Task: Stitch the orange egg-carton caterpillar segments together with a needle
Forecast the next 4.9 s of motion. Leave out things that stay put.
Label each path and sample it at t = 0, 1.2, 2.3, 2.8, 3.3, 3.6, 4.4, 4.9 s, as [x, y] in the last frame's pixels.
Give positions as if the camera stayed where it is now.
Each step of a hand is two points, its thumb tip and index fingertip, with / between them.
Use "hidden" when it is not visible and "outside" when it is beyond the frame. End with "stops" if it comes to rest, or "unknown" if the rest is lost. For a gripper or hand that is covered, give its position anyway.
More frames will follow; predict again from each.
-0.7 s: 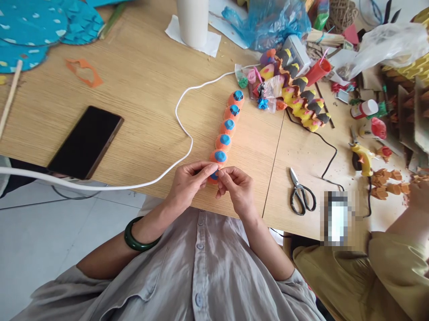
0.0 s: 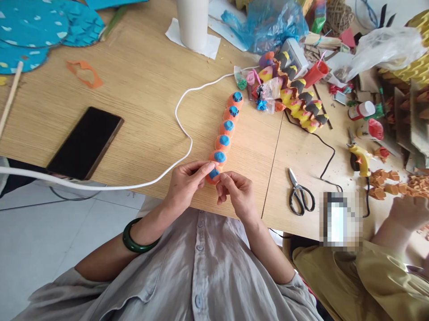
right hand: [220, 171]/[214, 182] [218, 170]/[215, 178] [218, 168]/[213, 178] [220, 167]/[215, 177] [219, 168]/[217, 176] [224, 166]/[218, 178] [224, 167]/[220, 172] [219, 170]/[219, 171]

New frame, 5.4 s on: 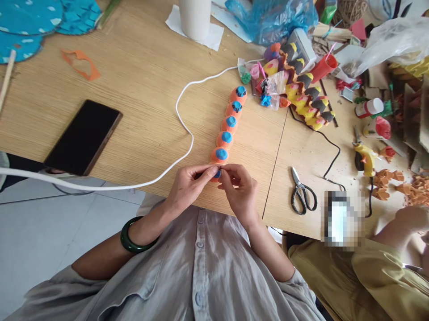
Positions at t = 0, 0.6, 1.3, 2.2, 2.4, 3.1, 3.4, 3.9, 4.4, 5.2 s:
small black clay strip: [220, 169] [220, 169] [219, 169] [221, 167] [222, 168] [220, 168] [219, 169] [220, 166] [241, 135] [236, 124]
left hand: [220, 167]/[223, 174] [220, 163]/[215, 183] [217, 166]/[213, 181] [217, 164]/[213, 180] [219, 167]/[220, 171] [218, 166]/[219, 171] [216, 166]/[217, 171] [217, 166]/[218, 171] [205, 162]/[212, 165] [205, 166]/[212, 167]
right hand: [220, 171]/[219, 169] [222, 173]/[216, 174] [222, 174]/[216, 171] [220, 169]/[222, 174] [220, 169]/[221, 175] [219, 168]/[220, 175] [215, 170]/[217, 174] [217, 167]/[219, 174] [240, 131]/[240, 141] [236, 126]/[238, 132]

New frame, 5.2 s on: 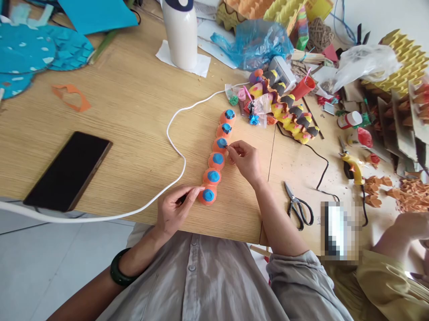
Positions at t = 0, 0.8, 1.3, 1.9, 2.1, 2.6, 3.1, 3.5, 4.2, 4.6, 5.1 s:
small black clay piece: [182, 199] [182, 199] [183, 198] [184, 199] [184, 199] [193, 201] [203, 203] [209, 198] [208, 200] stops
left hand: [196, 189]/[204, 190] [198, 190]/[205, 190] [199, 189]/[205, 191] [200, 190]/[207, 192] [198, 190]/[205, 190] [196, 191]/[207, 186] [204, 197]/[211, 179] [209, 198]/[212, 203] [207, 196]/[205, 209] [209, 196]/[207, 209] [211, 196]/[207, 208]
right hand: [226, 146]/[228, 152] [227, 144]/[229, 147] [231, 157]/[226, 148] [230, 159]/[225, 146] [234, 157]/[229, 148] [211, 191]/[202, 186] [200, 207]/[198, 202] [212, 201]/[204, 190] [209, 204]/[205, 200] stops

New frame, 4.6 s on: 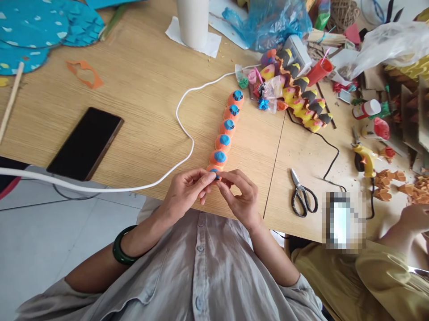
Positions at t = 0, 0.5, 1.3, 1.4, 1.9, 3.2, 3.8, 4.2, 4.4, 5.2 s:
small black clay piece: [217, 177] [217, 179] [215, 179] [215, 179] [226, 179] [224, 170] [221, 173] [218, 171] [224, 173] [219, 173]
left hand: [216, 173]/[214, 186] [218, 173]/[214, 186] [216, 172]/[211, 186] [216, 173]/[210, 186] [209, 168]/[211, 170] [199, 167]/[205, 166] [220, 173]/[221, 176] [215, 171]/[219, 169] [209, 168]/[215, 168] [216, 174]/[217, 176]
right hand: [217, 181]/[214, 178] [216, 182]/[214, 179] [213, 183]/[210, 182] [215, 184]/[212, 185] [228, 168]/[227, 181] [227, 167]/[223, 172] [223, 167]/[218, 185] [221, 169]/[220, 177] [224, 166]/[222, 178] [222, 166]/[216, 183]

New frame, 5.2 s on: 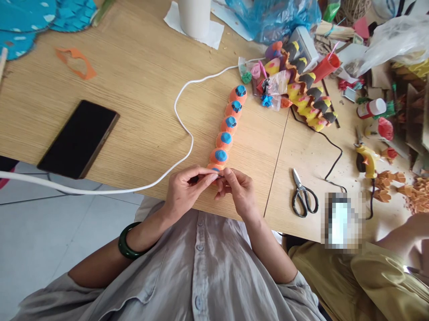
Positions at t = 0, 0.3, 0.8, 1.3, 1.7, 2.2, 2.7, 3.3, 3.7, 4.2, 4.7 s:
right hand: [224, 166]/[217, 183] [221, 170]/[217, 182] [219, 171]/[216, 182] [219, 170]/[216, 181] [219, 170]/[216, 183] [219, 172]/[217, 182] [219, 173]/[218, 179] [220, 172]/[220, 177] [218, 174]/[219, 173] [218, 174]/[216, 174] [220, 173]/[221, 174]

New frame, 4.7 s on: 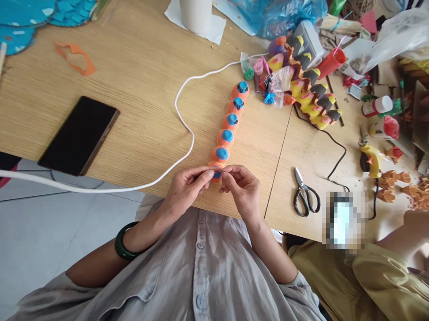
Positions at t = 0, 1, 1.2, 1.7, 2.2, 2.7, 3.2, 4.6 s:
left hand: [215, 171]/[219, 175] [217, 170]/[213, 181] [217, 170]/[213, 180] [216, 170]/[211, 186] [216, 170]/[211, 185] [215, 170]/[216, 183] [218, 172]/[218, 179] [218, 172]/[215, 183]

